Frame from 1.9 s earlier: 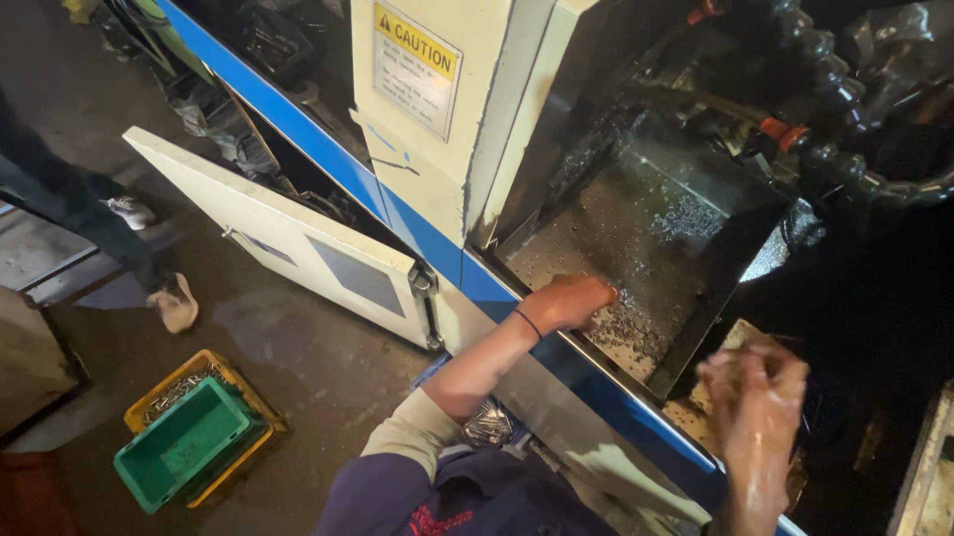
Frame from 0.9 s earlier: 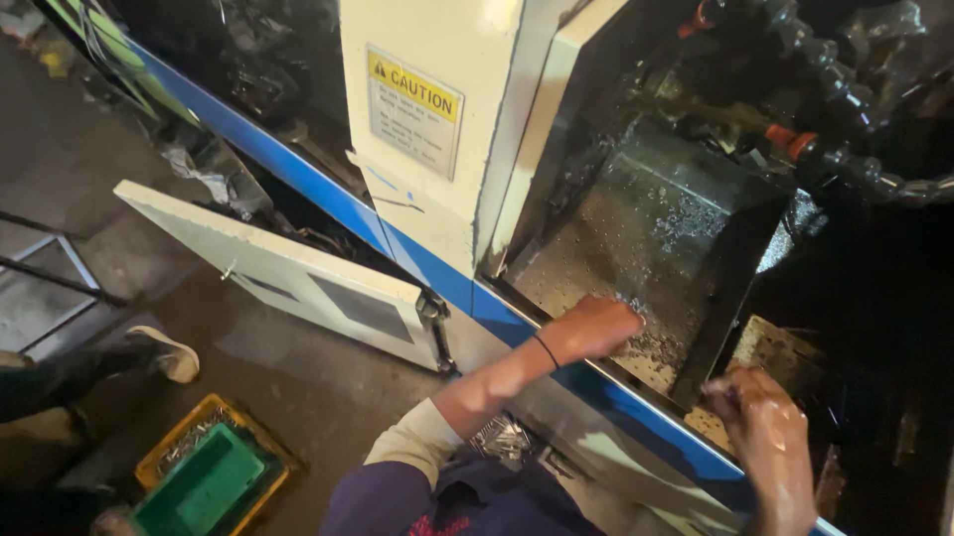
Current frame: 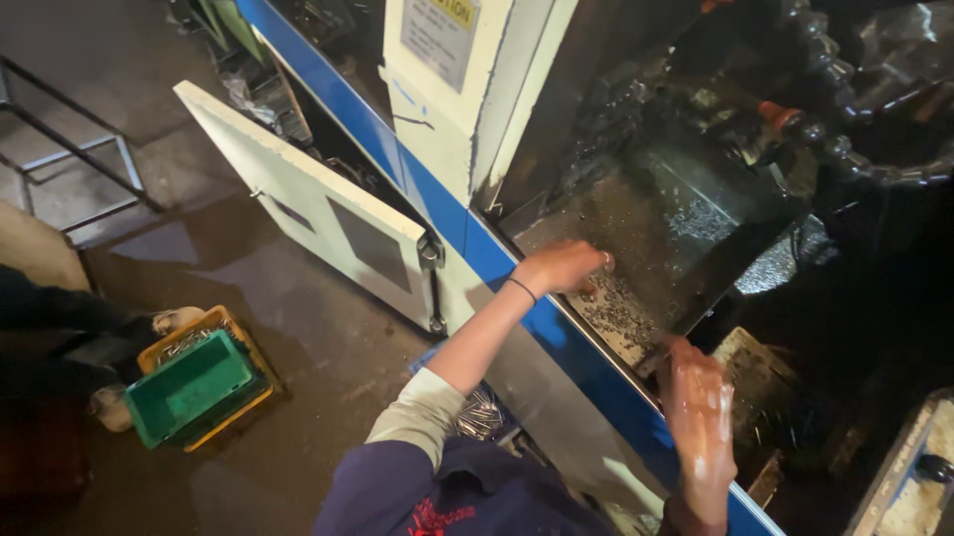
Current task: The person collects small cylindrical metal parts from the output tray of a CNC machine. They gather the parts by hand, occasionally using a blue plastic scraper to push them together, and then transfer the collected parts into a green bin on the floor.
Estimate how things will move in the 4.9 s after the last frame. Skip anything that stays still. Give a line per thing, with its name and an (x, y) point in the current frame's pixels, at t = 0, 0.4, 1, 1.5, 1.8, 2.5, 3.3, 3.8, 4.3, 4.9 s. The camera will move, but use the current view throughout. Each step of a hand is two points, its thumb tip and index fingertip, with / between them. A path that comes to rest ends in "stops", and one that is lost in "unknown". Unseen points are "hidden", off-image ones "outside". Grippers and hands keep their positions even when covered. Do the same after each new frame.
left hand: (592, 297)/(609, 270) (597, 301)/(615, 277) (596, 303)/(617, 278) (603, 296)/(618, 271) (600, 289)/(615, 264) (596, 282)/(602, 254) (600, 290)/(612, 263) (605, 291)/(617, 270) (655, 343)/(678, 346) (657, 337)/(689, 347)
right hand: (668, 355)/(667, 339) (663, 360)/(659, 347) (649, 366)/(665, 365) (648, 360)/(662, 360) (650, 352)/(656, 347) (648, 356)/(649, 333) (648, 352)/(648, 330) (643, 358)/(647, 354) (647, 353)/(660, 363) (655, 354)/(668, 366)

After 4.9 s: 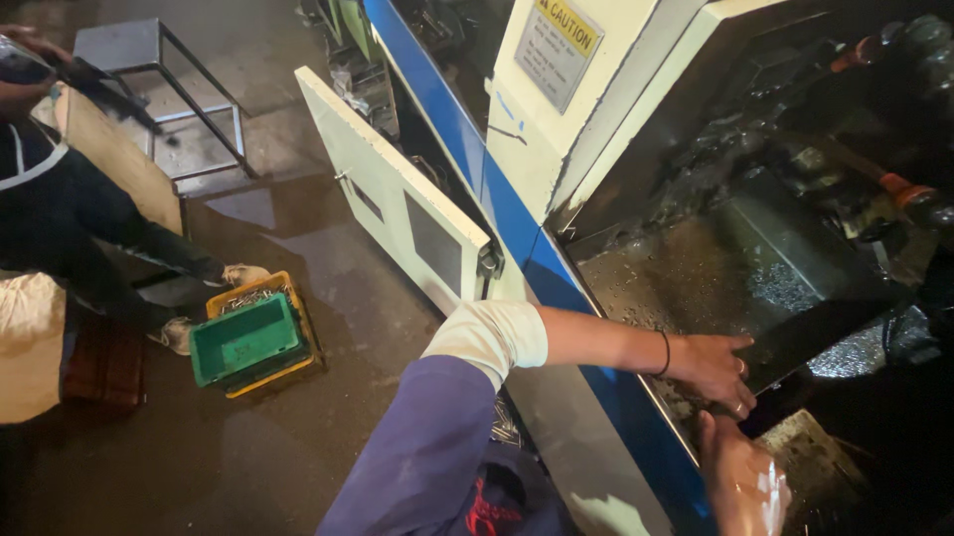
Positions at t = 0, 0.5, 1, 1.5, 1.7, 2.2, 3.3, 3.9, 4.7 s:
left hand: (709, 401)/(743, 420) (684, 400)/(709, 392) (698, 396)/(733, 375) (699, 396)/(730, 374) (697, 395)/(729, 374) (697, 396)/(729, 374) (706, 376)/(730, 380) (689, 395)/(716, 391) (691, 406)/(719, 389)
right hand: (705, 419)/(717, 434) (721, 431)/(728, 420) (716, 427)/(727, 409) (716, 430)/(720, 421) (718, 430)/(722, 421) (717, 434)/(720, 429) (715, 437)/(723, 432) (705, 443)/(727, 412) (712, 434)/(726, 410)

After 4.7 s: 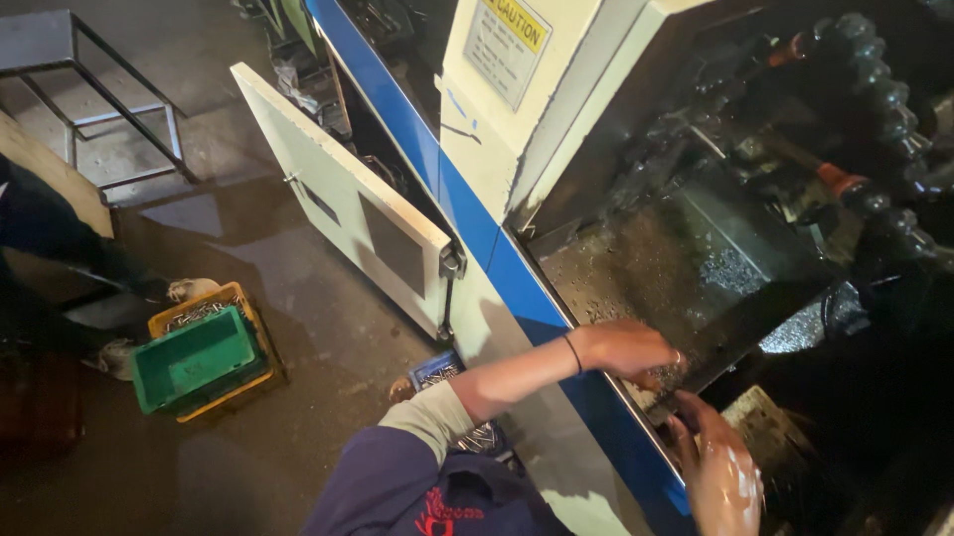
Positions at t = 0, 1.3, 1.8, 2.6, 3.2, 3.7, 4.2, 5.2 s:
left hand: (654, 391)/(679, 373) (654, 385)/(681, 365) (649, 389)/(672, 371) (645, 402)/(674, 377) (640, 404)/(669, 381) stops
right hand: (675, 418)/(686, 393) (673, 417)/(687, 398) (672, 424)/(682, 402) (669, 430)/(680, 410) (660, 436)/(671, 417) (656, 444)/(669, 412) (650, 439)/(665, 416) (651, 434)/(667, 413)

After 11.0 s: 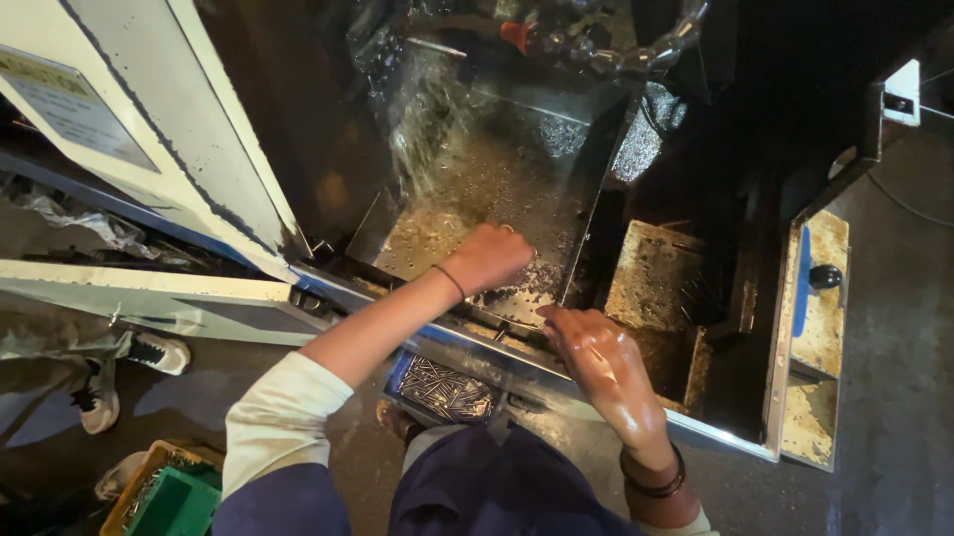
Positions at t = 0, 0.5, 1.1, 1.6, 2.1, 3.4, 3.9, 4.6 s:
handful of small dark metal parts: hidden hidden hidden (542, 263) (597, 288) (620, 316) (622, 319) (627, 321)
left hand: (512, 270)/(508, 267) (503, 294)/(515, 260) (501, 300)/(517, 293) (534, 272)/(544, 267) (596, 304)/(620, 281) (601, 312)/(621, 291) (609, 321)/(626, 292) (601, 320)/(620, 298)
right hand: (547, 337)/(544, 312) (548, 336)/(543, 309) (546, 329)/(546, 308) (552, 334)/(550, 307) (659, 301)/(631, 273) (630, 311)/(632, 274) (630, 309)/(636, 280) (636, 310)/(651, 284)

